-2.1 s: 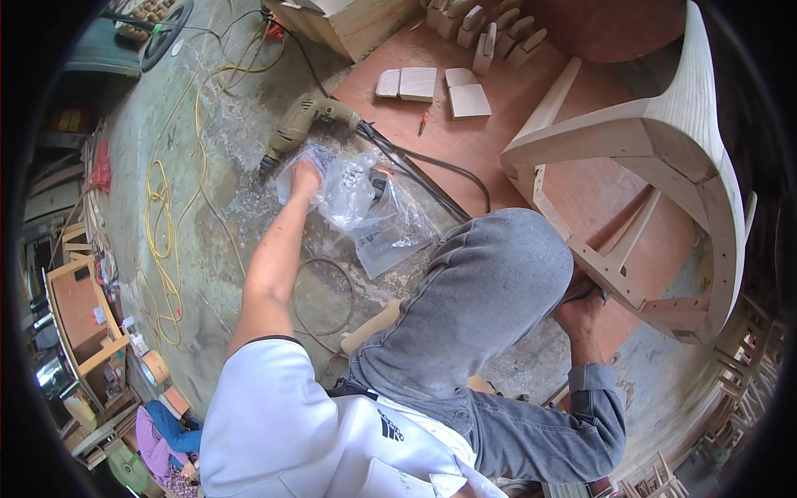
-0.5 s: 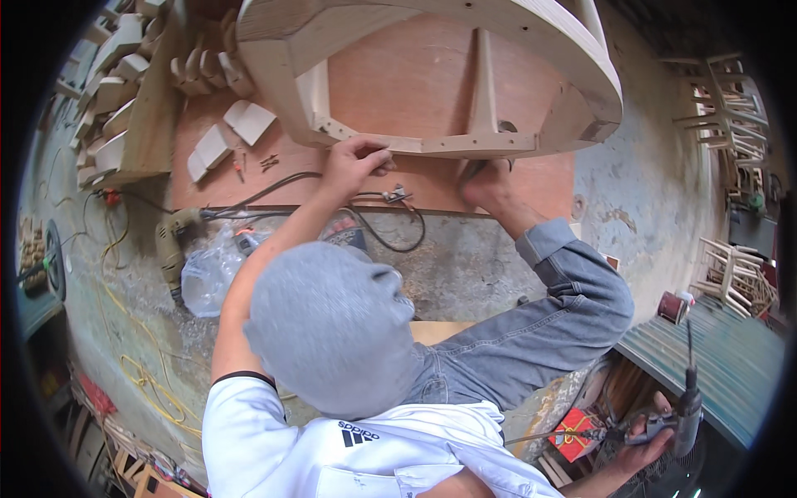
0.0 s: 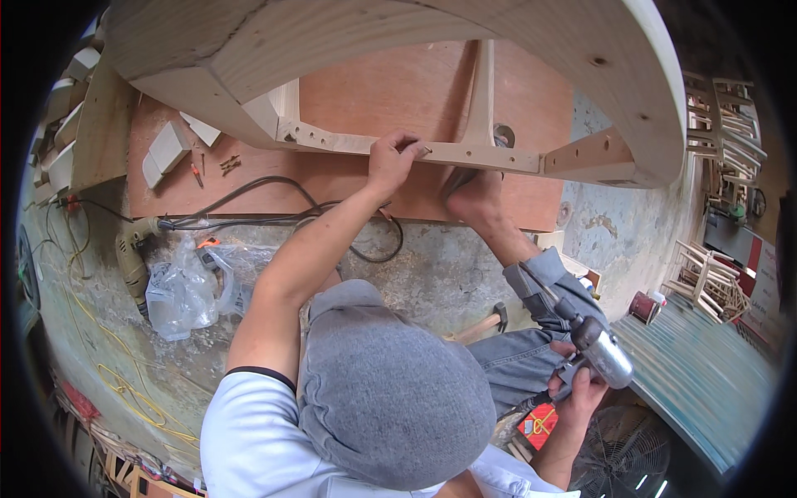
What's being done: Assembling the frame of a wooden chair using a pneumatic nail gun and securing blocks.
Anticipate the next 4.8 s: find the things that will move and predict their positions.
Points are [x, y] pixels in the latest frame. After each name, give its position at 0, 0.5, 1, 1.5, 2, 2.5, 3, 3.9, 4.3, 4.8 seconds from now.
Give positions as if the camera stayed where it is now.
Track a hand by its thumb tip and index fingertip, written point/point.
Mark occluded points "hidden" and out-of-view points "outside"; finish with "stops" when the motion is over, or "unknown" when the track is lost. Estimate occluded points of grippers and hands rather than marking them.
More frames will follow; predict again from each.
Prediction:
wooden chair frame: [423, 50] [423, 50] [423, 50] [423, 50] [475, 43] [525, 90] [575, 109] [594, 167] stops
silver pneumatic screw gun: [595, 350] [521, 170] [501, 150] [406, 120] [443, 119] [446, 129] [447, 132] [447, 127] [446, 125] [441, 127]
left hand: [418, 145]/[418, 142] [430, 151]/[424, 142] [433, 153]/[426, 142] [288, 171]/[260, 172] [334, 80]/[319, 32] [479, 163]/[416, 62] [471, 163]/[435, 47] [485, 152]/[444, 34] stops
right hand: [584, 370]/[584, 336] [509, 196]/[514, 185] [491, 172]/[497, 169] [431, 139]/[445, 129] [444, 147]/[461, 145] [452, 141]/[459, 134] [450, 158]/[471, 151] [449, 151]/[469, 143] [448, 150]/[468, 142] [445, 152]/[458, 139]

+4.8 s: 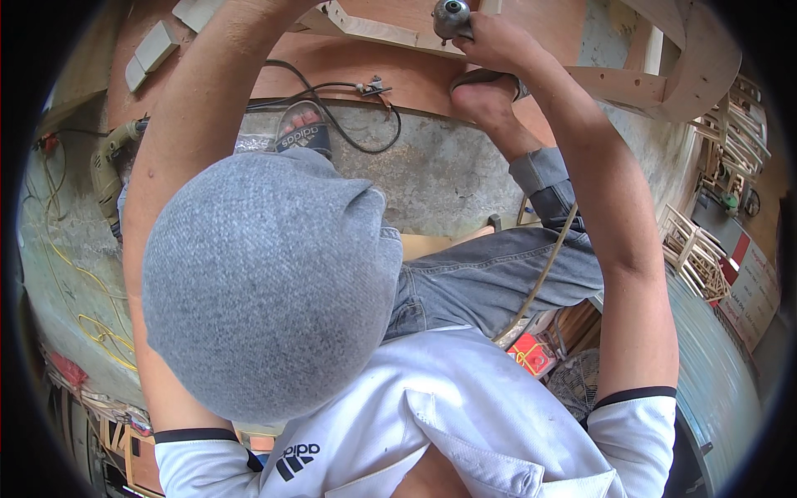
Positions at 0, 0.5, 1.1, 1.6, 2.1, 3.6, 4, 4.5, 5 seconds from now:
wooden chair frame: [616, 56] [612, 50] [617, 52] outside outside stops
silver pneumatic screw gun: [452, 19] [449, 20] [452, 17] [457, 67] [461, 77] [570, 203] [569, 203] [567, 198] [585, 196]
right hand: [455, 40]/[469, 32] [453, 41]/[466, 32] [456, 39]/[468, 32] [458, 85]/[462, 69] [451, 88]/[457, 80] [554, 214]/[556, 201] [553, 213]/[554, 201] [553, 213]/[554, 201] [570, 207]/[569, 192]

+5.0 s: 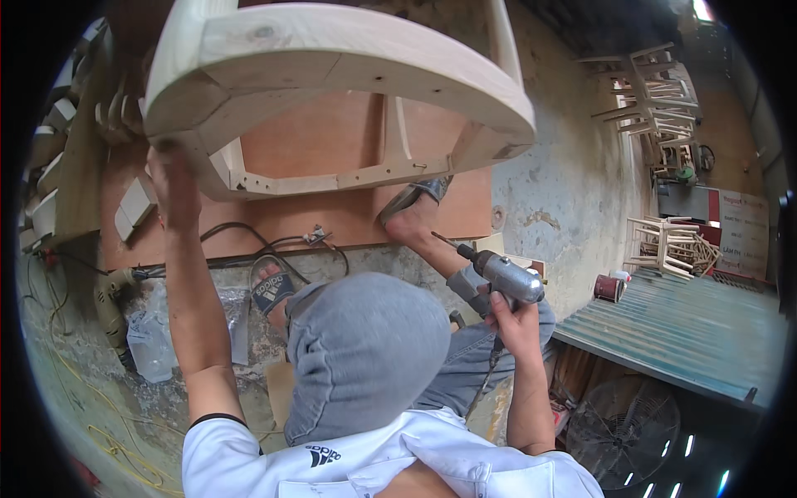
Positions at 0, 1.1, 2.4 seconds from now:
wooden chair frame: [349, 75] [558, 145] [586, 155]
silver pneumatic screw gun: [506, 278] [506, 198] hidden
left hand: [161, 146]/[166, 128] [576, 207]/[547, 163] [570, 194]/[551, 166]
right hand: [493, 293]/[493, 279] [486, 206]/[488, 210] [474, 188]/[477, 176]

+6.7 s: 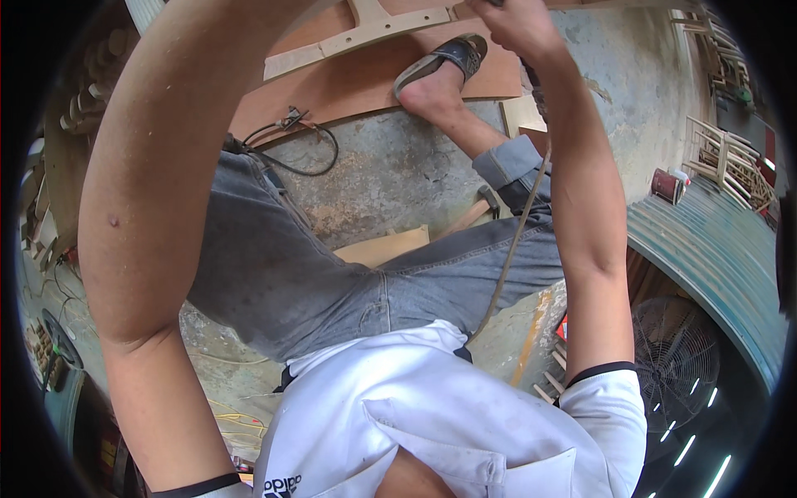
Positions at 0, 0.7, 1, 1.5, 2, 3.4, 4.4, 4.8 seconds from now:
wooden chair frame: [374, 27] outside outside [275, 9] stops
silver pneumatic screw gun: [496, 4] [544, 211] [544, 221] [516, 207] [468, 178] [457, 187] [450, 183] [474, 187]
right hand: outside [519, 229]/[515, 212] [524, 236]/[520, 222] [500, 231]/[501, 209] [459, 202]/[462, 189] [443, 213]/[445, 197] [466, 206]/[463, 198] [462, 208]/[457, 202]

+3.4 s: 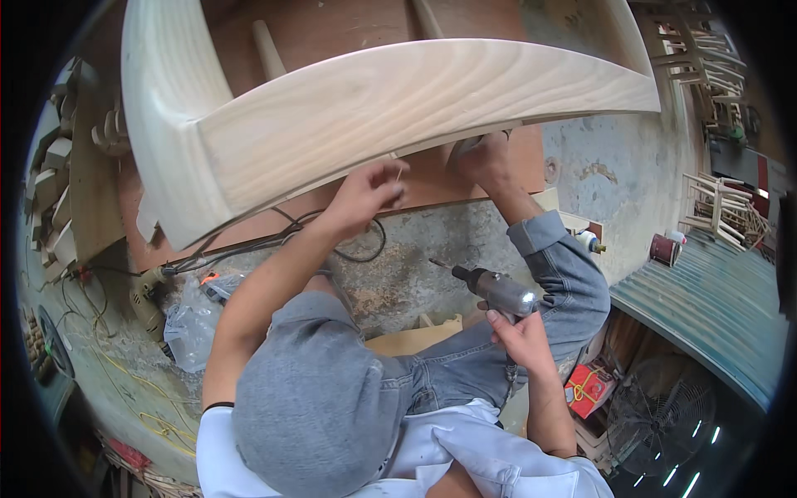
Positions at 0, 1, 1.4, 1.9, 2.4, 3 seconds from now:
silver pneumatic screw gun: [501, 293] [493, 287] [512, 290] [511, 289] [557, 246] [495, 176]
left hand: [396, 190]/[402, 172] [418, 150]/[418, 137] [472, 129]/[474, 120] [485, 136]/[484, 122] [463, 142]/[462, 117] [426, 152]/[412, 136]
right hand: [489, 315]/[489, 299] [506, 308]/[503, 299] [503, 310]/[497, 302] [501, 313]/[497, 298] [537, 260]/[533, 253] [475, 167]/[480, 175]

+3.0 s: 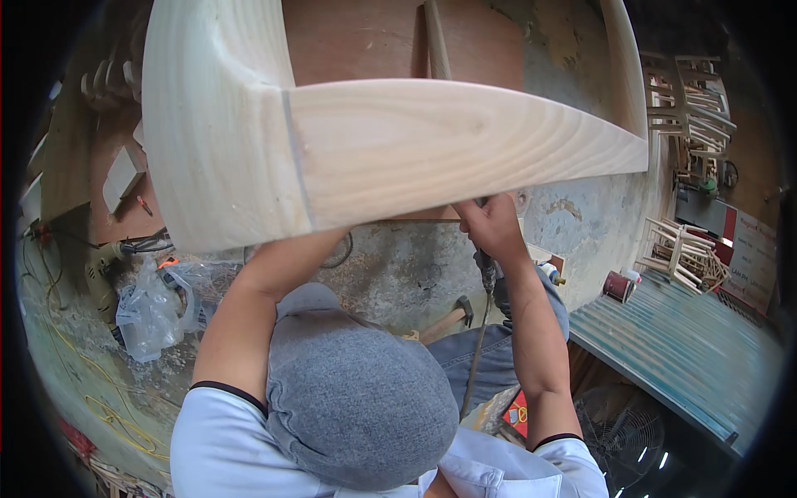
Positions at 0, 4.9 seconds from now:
silver pneumatic screw gun: [481, 203] [424, 152]
right hand: [464, 192]/[466, 200] [430, 170]/[441, 160]

